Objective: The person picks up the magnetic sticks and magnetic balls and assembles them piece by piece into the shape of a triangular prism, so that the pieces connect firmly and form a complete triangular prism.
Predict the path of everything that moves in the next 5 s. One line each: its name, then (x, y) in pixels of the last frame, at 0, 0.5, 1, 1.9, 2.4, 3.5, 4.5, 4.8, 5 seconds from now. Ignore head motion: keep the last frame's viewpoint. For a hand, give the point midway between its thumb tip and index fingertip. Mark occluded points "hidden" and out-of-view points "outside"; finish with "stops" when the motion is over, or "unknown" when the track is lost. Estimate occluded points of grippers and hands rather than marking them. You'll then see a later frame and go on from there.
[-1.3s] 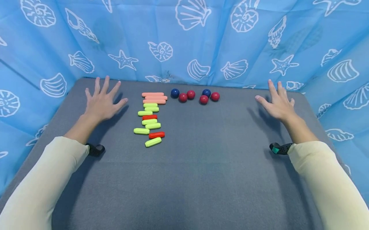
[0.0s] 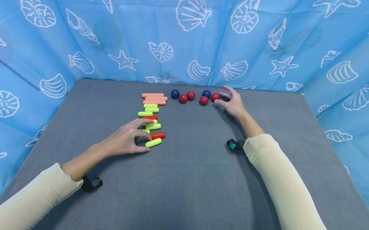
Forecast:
red magnetic ball: (215, 97) (216, 98) (218, 113) (211, 129) stops
short neon yellow magnetic stick: (153, 142) (157, 141) (177, 131) (198, 129) stops
blue magnetic ball: (175, 94) (175, 94) (175, 94) (175, 94) (175, 94) (174, 94) (180, 114) (187, 126) (187, 127)
left hand: (154, 146) (158, 143) (177, 132) (198, 129) (200, 128) (180, 93) (184, 115) (191, 125) (192, 127)
right hand: (223, 94) (222, 95) (223, 109) (216, 126) stops

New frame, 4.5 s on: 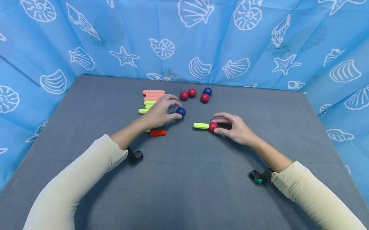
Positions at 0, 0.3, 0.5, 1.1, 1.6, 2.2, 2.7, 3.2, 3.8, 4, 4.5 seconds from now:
blue magnetic ball: (181, 112) (188, 123) (189, 125) (189, 125) (189, 122) (192, 117) stops
short red magnetic stick: (158, 133) (158, 133) (158, 133) (158, 133) (158, 133) (158, 133) (169, 133) (196, 135) (201, 133) stops
left hand: (185, 112) (192, 123) (193, 125) (192, 125) (191, 122) (163, 133) (170, 136) (197, 136) (204, 135) (198, 133) (153, 124)

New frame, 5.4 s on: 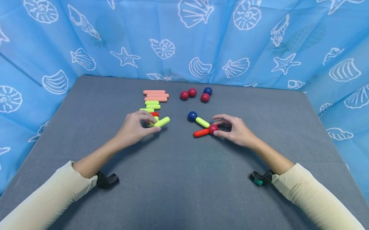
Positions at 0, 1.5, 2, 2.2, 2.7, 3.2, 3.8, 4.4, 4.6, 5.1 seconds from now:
short neon yellow magnetic stick: (162, 122) (187, 120) (186, 120) (186, 120) (186, 120) (187, 120) (188, 119) stops
red magnetic ball: (184, 95) (184, 95) (184, 95) (184, 95) (185, 95) (184, 112) (182, 130) (180, 126) (183, 129) (188, 132)
left hand: (162, 127) (188, 121) (188, 93) (188, 93) (189, 96) (187, 113) (186, 129) (183, 127) (186, 129) (192, 131)

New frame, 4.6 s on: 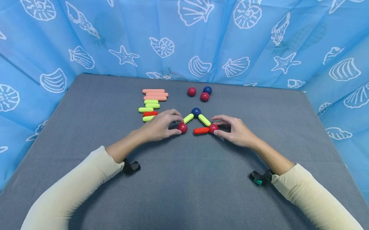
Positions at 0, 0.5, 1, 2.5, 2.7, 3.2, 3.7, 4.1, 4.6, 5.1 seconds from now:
short neon yellow magnetic stick: (152, 123) (152, 123) (152, 123) (152, 123) (152, 123) (152, 123) (152, 123) (152, 123) (164, 123) (197, 102)
left hand: (186, 128) (191, 131) (187, 121) (192, 127) (192, 127) (189, 125) (157, 123) (156, 125) (169, 123) (199, 103)

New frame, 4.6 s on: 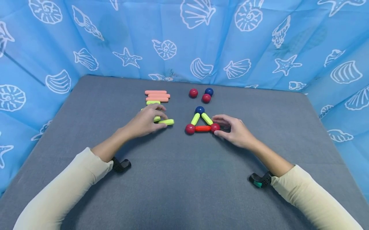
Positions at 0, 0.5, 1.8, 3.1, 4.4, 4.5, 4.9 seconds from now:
short neon yellow magnetic stick: (166, 122) (198, 103) stops
short neon yellow magnetic stick: (156, 119) (156, 119) (155, 118) (189, 118) (192, 125) stops
left hand: (171, 123) (200, 104) (162, 117) (191, 116) (195, 91) (196, 90) (198, 89)

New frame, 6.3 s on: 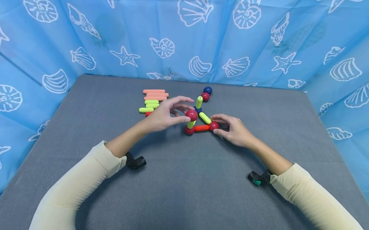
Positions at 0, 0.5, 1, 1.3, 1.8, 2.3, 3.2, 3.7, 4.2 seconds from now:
red magnetic ball: (205, 96) (205, 96) (205, 96) (205, 96) (206, 98) (206, 88) (200, 94) stops
left hand: (194, 111) (192, 122) stops
right hand: (216, 125) (216, 124) (214, 105) (211, 96) (209, 95) (211, 85) (206, 92) (216, 107) (217, 124)

